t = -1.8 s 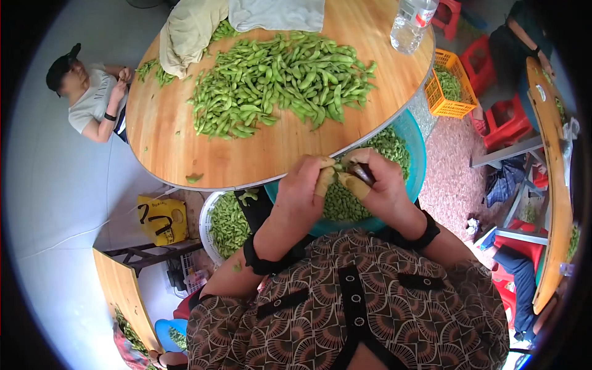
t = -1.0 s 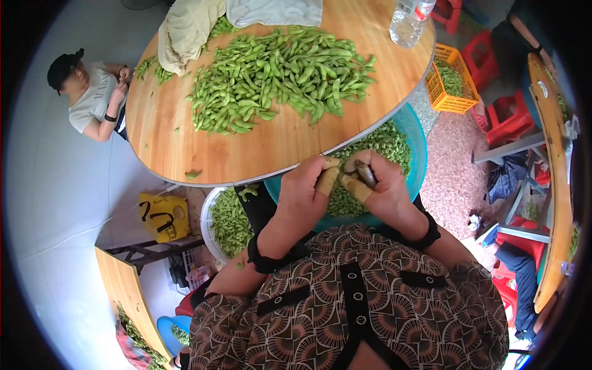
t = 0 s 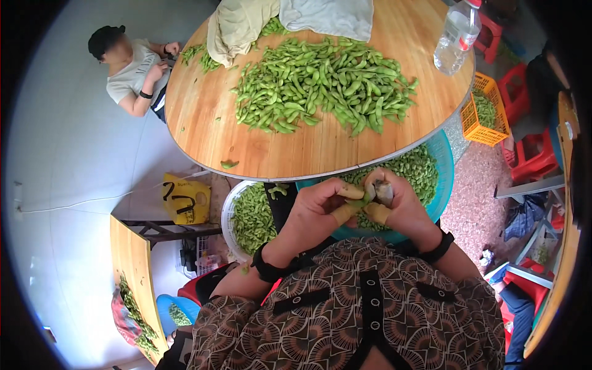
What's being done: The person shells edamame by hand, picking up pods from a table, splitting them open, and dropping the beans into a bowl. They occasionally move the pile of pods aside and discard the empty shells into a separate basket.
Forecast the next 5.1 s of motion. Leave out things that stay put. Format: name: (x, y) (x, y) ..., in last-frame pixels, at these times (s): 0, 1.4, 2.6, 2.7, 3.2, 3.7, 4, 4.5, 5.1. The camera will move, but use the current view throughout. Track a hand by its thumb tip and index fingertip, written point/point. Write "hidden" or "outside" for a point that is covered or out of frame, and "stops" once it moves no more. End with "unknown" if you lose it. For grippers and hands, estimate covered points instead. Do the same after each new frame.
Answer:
small metal shelling tool: (383, 191) (380, 177) (384, 186) (389, 186) (389, 190) (384, 204) (373, 203) (377, 180) (374, 154)
green edamame pod: hidden (359, 163) (368, 179) (368, 178) (368, 188) hidden hidden hidden hidden
left hand: (355, 208)/(360, 200) (348, 170)/(358, 156) (356, 179)/(359, 177) (361, 181)/(361, 175) (360, 197)/(362, 182) (304, 189)/(300, 183) (355, 82)/(354, 73) (328, 102)/(326, 88) (347, 154)/(346, 140)
right hand: (367, 208)/(368, 195) (373, 183)/(363, 174) (375, 196)/(372, 184) (377, 191)/(380, 176) (375, 195)/(379, 181) (382, 207)/(383, 198) (367, 210)/(364, 199) (371, 191)/(365, 178) (371, 160)/(361, 152)

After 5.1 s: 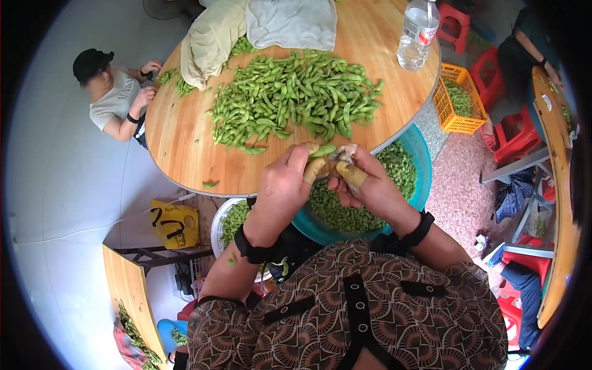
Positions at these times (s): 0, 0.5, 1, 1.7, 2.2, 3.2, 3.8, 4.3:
small metal shelling tool: (344, 158) (351, 167) (366, 202) (359, 187) (358, 197) (356, 186) (351, 189) (352, 188)
green edamame pod: (324, 151) (335, 161) (340, 177) (343, 186) hidden hidden hidden hidden
green edamame pod: (253, 150) (253, 150) (253, 150) (253, 150) (253, 150) (332, 180) (332, 188) (340, 183)
left hand: (317, 161)/(315, 148) (324, 174)/(330, 151) (332, 184)/(337, 169) (334, 201)/(337, 186) (280, 221)/(278, 216) (328, 186)/(331, 172) (328, 193)/(330, 185) (340, 190)/(336, 183)
right hand: (341, 164)/(331, 158) (348, 174)/(338, 164) (354, 179)/(340, 176) (346, 195)/(349, 173) (364, 197)/(361, 191) (353, 199)/(341, 183) (347, 203)/(337, 189) (355, 197)/(346, 181)

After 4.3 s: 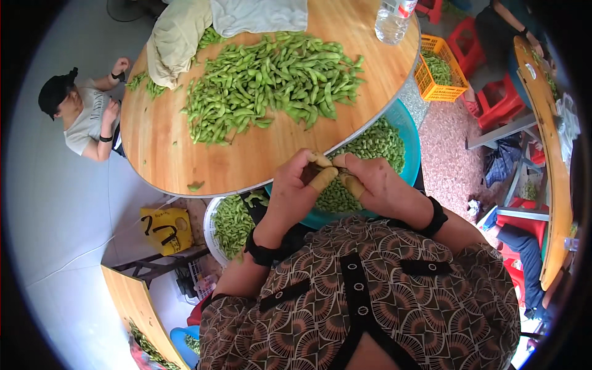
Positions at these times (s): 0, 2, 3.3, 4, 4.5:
small metal shelling tool: (343, 171) (337, 157) (341, 179) (340, 163) (338, 160)
green edamame pod: hidden (318, 153) (324, 176) hidden hidden
short green edamame pod: hidden (261, 132) (261, 132) (292, 146) (318, 158)
left hand: (331, 174)/(326, 168) (299, 156)/(299, 146) (316, 196)/(322, 183) (283, 140)/(284, 130) (313, 164)/(310, 158)
right hand: (348, 179)/(337, 164) (335, 170)/(326, 152) (337, 184)/(331, 173) (339, 172)/(332, 165) (335, 172)/(331, 157)

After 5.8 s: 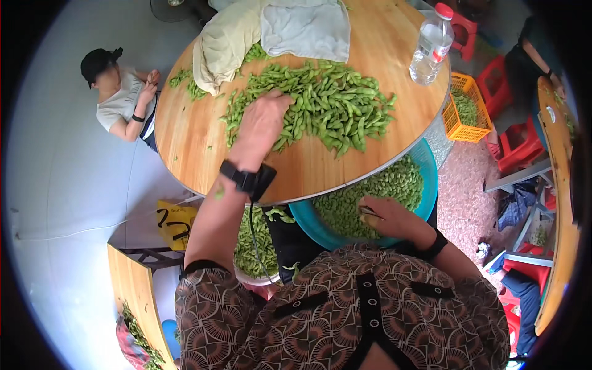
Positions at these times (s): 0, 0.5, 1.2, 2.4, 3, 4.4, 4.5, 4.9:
small metal shelling tool: (368, 211) (369, 203) (372, 167) (379, 191) (380, 194) (367, 203) (370, 199) (372, 176)
green edamame pod: hidden hidden (355, 160) (361, 187) (365, 196) hidden hidden hidden
left hand: (277, 110)/(288, 103) (286, 108)/(296, 103) (348, 173)/(357, 148) (350, 186)/(352, 180) (360, 210)/(364, 188) (290, 104)/(291, 98) (288, 101)/(289, 92) (347, 170)/(346, 158)
right hand: (364, 220)/(362, 210) (363, 211)/(359, 201) (367, 172)/(355, 161) (367, 201)/(365, 191) (366, 205)/(364, 191) (362, 209)/(362, 205) (363, 206)/(360, 201) (366, 183)/(356, 176)

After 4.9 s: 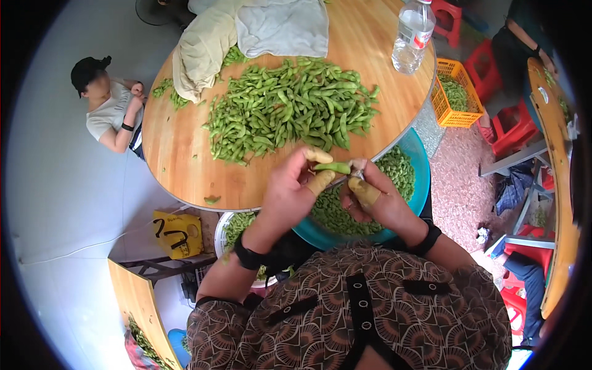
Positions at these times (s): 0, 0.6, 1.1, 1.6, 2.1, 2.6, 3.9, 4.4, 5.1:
small metal shelling tool: (357, 174) (361, 177) (373, 207) (370, 188) (356, 192) (361, 203) (374, 206) (367, 185) (360, 199)
green edamame pod: (334, 167) (344, 170) (349, 184) (348, 184) hidden hidden hidden hidden hidden
green edamame pod: hidden hidden hidden hidden hidden hidden (349, 183) (350, 178) (352, 198)
left hand: (329, 170)/(328, 158) (336, 179)/(342, 154) (345, 197)/(343, 177) (337, 193)/(341, 183) (329, 217)/(330, 210) (283, 101)/(286, 101) (338, 191)/(348, 169) (339, 186)/(341, 185) (346, 207)/(342, 206)
right hand: (351, 182)/(340, 175) (357, 182)/(347, 177) (363, 184)/(349, 182) (357, 192)/(359, 174) (361, 198)/(358, 188) (356, 209)/(358, 201) (360, 187)/(346, 175) (360, 183)/(351, 183) (358, 206)/(356, 189)

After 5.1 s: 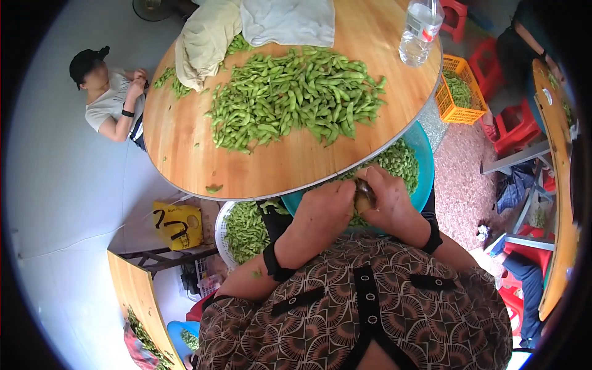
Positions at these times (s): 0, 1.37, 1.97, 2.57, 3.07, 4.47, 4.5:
small metal shelling tool: (364, 190) (359, 155) (373, 192) (373, 184) (379, 180) (377, 186) (376, 185)
green edamame pod: hidden (343, 147) (350, 169) (359, 169) (355, 176) (353, 189) (352, 188)
left hand: (349, 198)/(346, 197) (334, 161)/(340, 135) (345, 178)/(350, 161) (350, 183)/(352, 169) (348, 181)/(348, 175) (350, 197)/(347, 192) (350, 199)/(348, 194)
right hand: (362, 196)/(361, 179) (353, 161)/(340, 148) (362, 173)/(348, 167) (365, 174)/(357, 173) (367, 184)/(366, 171) (363, 188)/(359, 183) (362, 189)/(358, 186)

